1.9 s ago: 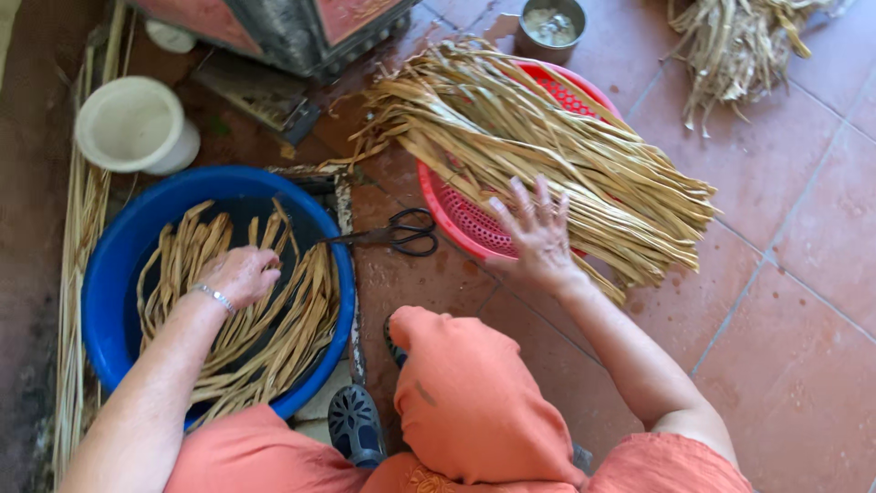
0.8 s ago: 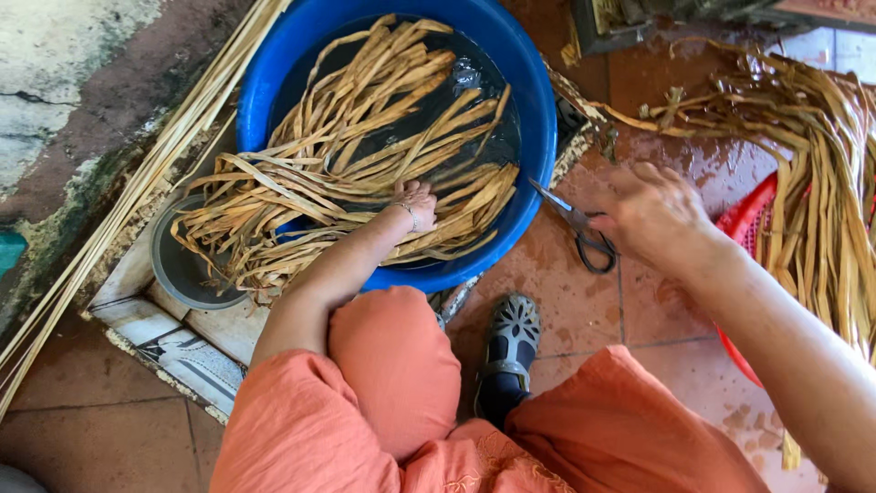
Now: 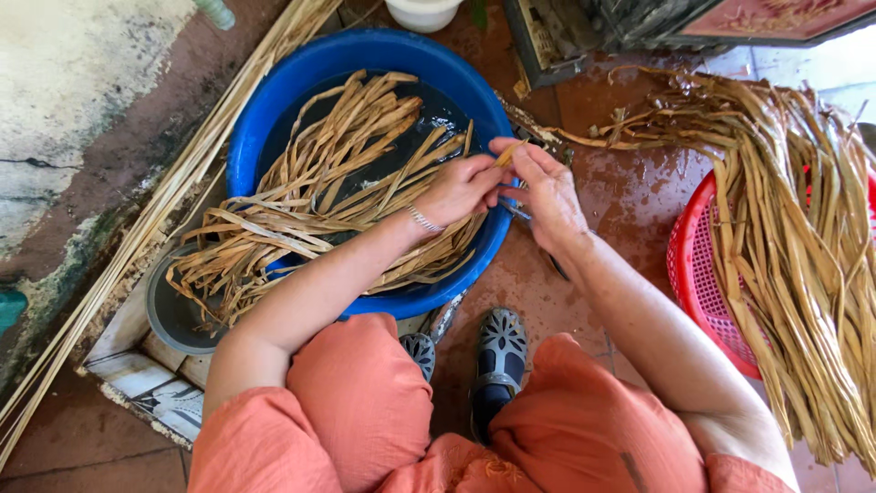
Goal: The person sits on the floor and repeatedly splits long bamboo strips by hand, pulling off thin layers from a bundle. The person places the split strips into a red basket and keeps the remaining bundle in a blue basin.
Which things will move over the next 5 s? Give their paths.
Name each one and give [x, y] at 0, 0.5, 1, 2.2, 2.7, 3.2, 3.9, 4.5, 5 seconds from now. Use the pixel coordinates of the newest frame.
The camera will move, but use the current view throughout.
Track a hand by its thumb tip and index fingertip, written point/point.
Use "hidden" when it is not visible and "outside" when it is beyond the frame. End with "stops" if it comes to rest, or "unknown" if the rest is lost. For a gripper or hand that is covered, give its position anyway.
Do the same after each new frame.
bunch of tan plant strips: [458, 203] [511, 187] [526, 202] [576, 247] [599, 263] [579, 246] [561, 259] [545, 238] [564, 210]
tan plant strip: hidden hidden hidden hidden hidden [409, 173] [412, 173] [496, 205] [517, 186]
left hand: [501, 172]/[505, 184] [563, 148]/[552, 186] [542, 192]/[532, 219] [486, 253]/[473, 276] [445, 269]/[430, 287] [380, 273]/[371, 286] [413, 205]/[416, 185] [500, 210]/[503, 193] [551, 165]/[551, 173]
right hand: [521, 146]/[499, 145] [615, 100]/[590, 105] [655, 108]/[638, 107] [821, 191]/[811, 176] unknown

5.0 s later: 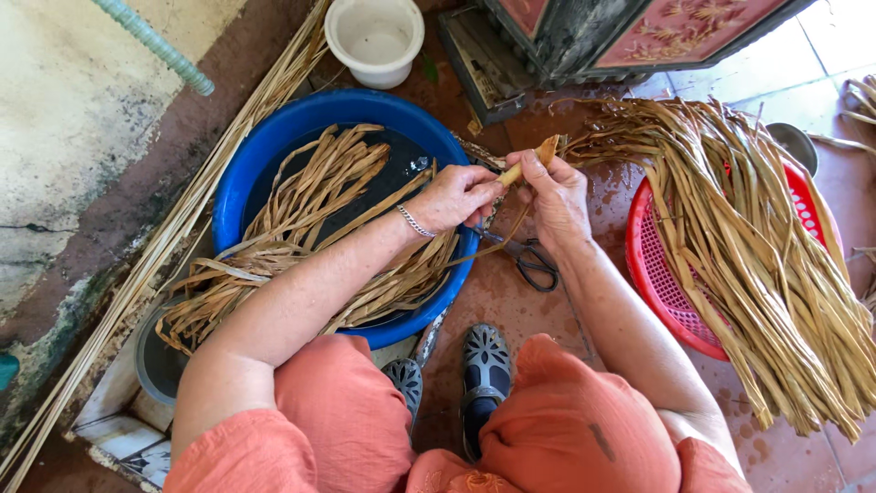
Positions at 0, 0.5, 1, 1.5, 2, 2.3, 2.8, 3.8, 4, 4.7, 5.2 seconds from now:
bunch of tan plant strips: [517, 223] [515, 223] [510, 237] [517, 254] [511, 260] [513, 253] [508, 252] [524, 261] [505, 256] [525, 209] [548, 223]
tan plant strip: [472, 205] [470, 216] [456, 187] [456, 195] [449, 188] [459, 204] [468, 213] [465, 208] [471, 204] hidden hidden
left hand: [502, 187]/[505, 195] [504, 190]/[509, 207] [459, 193]/[464, 179] [446, 201]/[448, 202] [446, 186]/[443, 185] [466, 204]/[463, 211] [481, 216]/[483, 202] [478, 192]/[488, 194] [496, 185]/[501, 207] [511, 230]/[505, 239] [488, 249]/[480, 270]
right hand: [526, 151]/[512, 153] [547, 142]/[523, 151] [518, 176]/[512, 155] [509, 187]/[506, 193] [490, 200]/[487, 203] [492, 197]/[492, 194] [488, 205]/[487, 202] [503, 165]/[489, 163] [506, 159]/[477, 167] [594, 133]/[577, 141] [664, 157]/[660, 154]

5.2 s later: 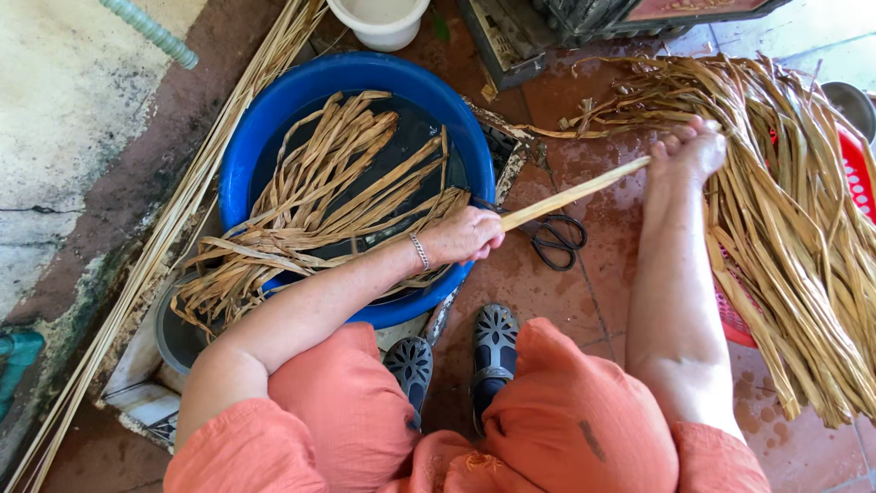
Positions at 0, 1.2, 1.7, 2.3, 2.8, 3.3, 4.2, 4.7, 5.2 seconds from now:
bunch of tan plant strips: [568, 196] [587, 242] [561, 237] [528, 232] [528, 205] [525, 201] [576, 204] [581, 214] [574, 219]
tan plant strip: hidden hidden hidden [403, 147] [480, 190] [503, 185] hidden hidden hidden
left hand: [502, 225]/[492, 247] [384, 275]/[379, 291] [403, 242]/[415, 228] [397, 158]/[401, 143] [491, 182]/[496, 175] [512, 177]/[506, 204] [481, 229]/[473, 250] [450, 248]/[444, 267] [403, 270]/[401, 276]

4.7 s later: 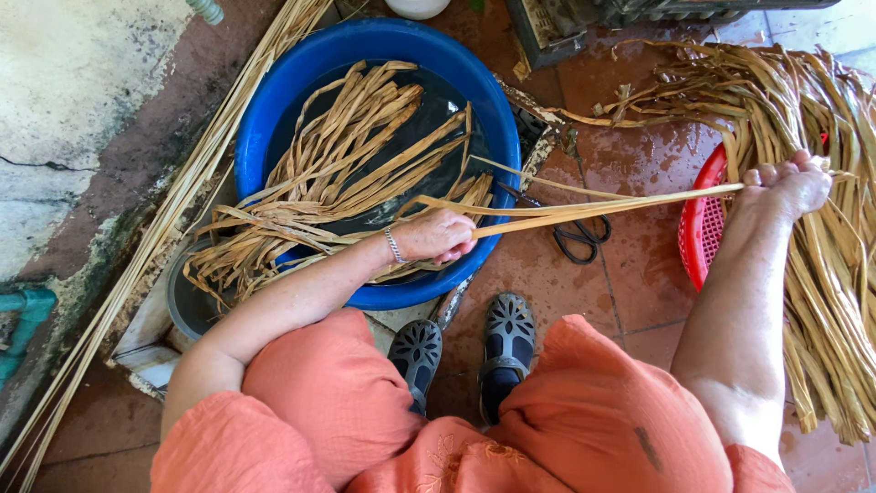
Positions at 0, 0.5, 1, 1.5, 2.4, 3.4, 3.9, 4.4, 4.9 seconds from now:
bunch of tan plant strips: [609, 207] [600, 211] [622, 222] [586, 232] [534, 189] [603, 158] [616, 180] [626, 195] [638, 208]
tan plant strip: hidden hidden [394, 172] [408, 162] [504, 131] hidden hidden hidden hidden
left hand: [469, 233]/[461, 253] [417, 252]/[414, 258] [397, 192]/[403, 184] [411, 161]/[411, 166] [527, 133]/[522, 122] [569, 167]/[558, 195] [533, 200]/[521, 225] [491, 224]/[482, 246] [452, 245]/[440, 264]
right hand: [818, 157]/[813, 144] [795, 129]/[790, 134] [775, 121]/[741, 133] [626, 130]/[613, 140] [561, 95]/[545, 92] [716, 77]/[706, 80] [765, 111]/[759, 109] [836, 141]/[823, 131] outside

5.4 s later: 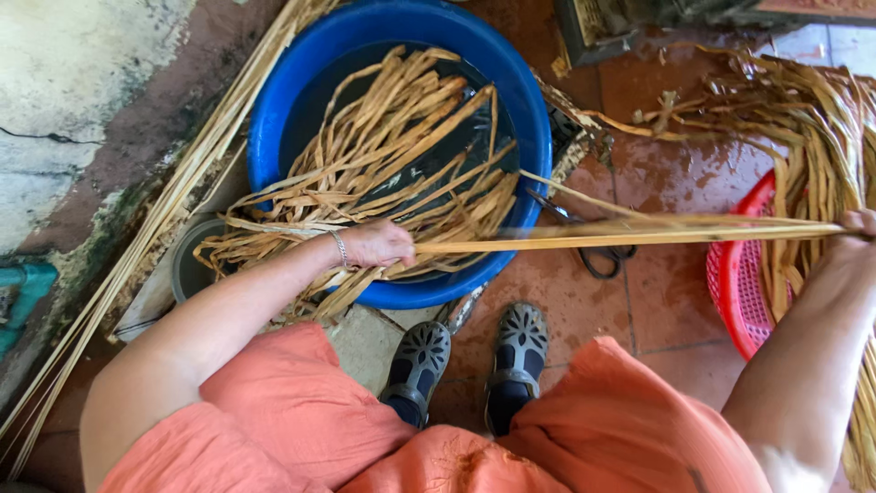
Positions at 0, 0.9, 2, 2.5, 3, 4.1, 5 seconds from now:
bunch of tan plant strips: [643, 233] [624, 241] [576, 180] [607, 164] [640, 177] [609, 225] [600, 231]
left hand: [412, 253]/[404, 265] [435, 201]/[431, 200] [589, 109]/[578, 145] [557, 172]/[540, 197] [522, 199]/[506, 221] [392, 228]/[400, 226] [530, 140]/[537, 138]
right hand: outside [777, 158]/[747, 163] [645, 63]/[621, 75] [761, 70]/[747, 63] [853, 115]/[848, 98] [780, 155]/[757, 161] [655, 147]/[639, 143]

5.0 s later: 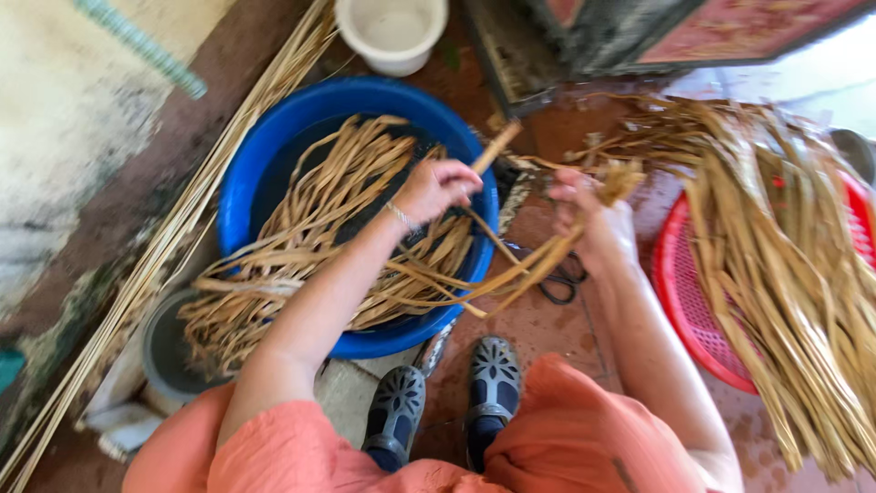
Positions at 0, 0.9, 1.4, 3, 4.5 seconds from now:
bunch of tan plant strips: [547, 257] [500, 158] [587, 143] [620, 171] [525, 166]
tan plant strip: [465, 175] [485, 109] hidden hidden hidden
left hand: [475, 186]/[481, 183] [502, 76]/[506, 115] [524, 178]/[514, 206] [404, 256]/[404, 260] [515, 90]/[523, 114]
right hand: [578, 180]/[566, 178] outside/[534, 10] [732, 14]/[725, 3] unknown

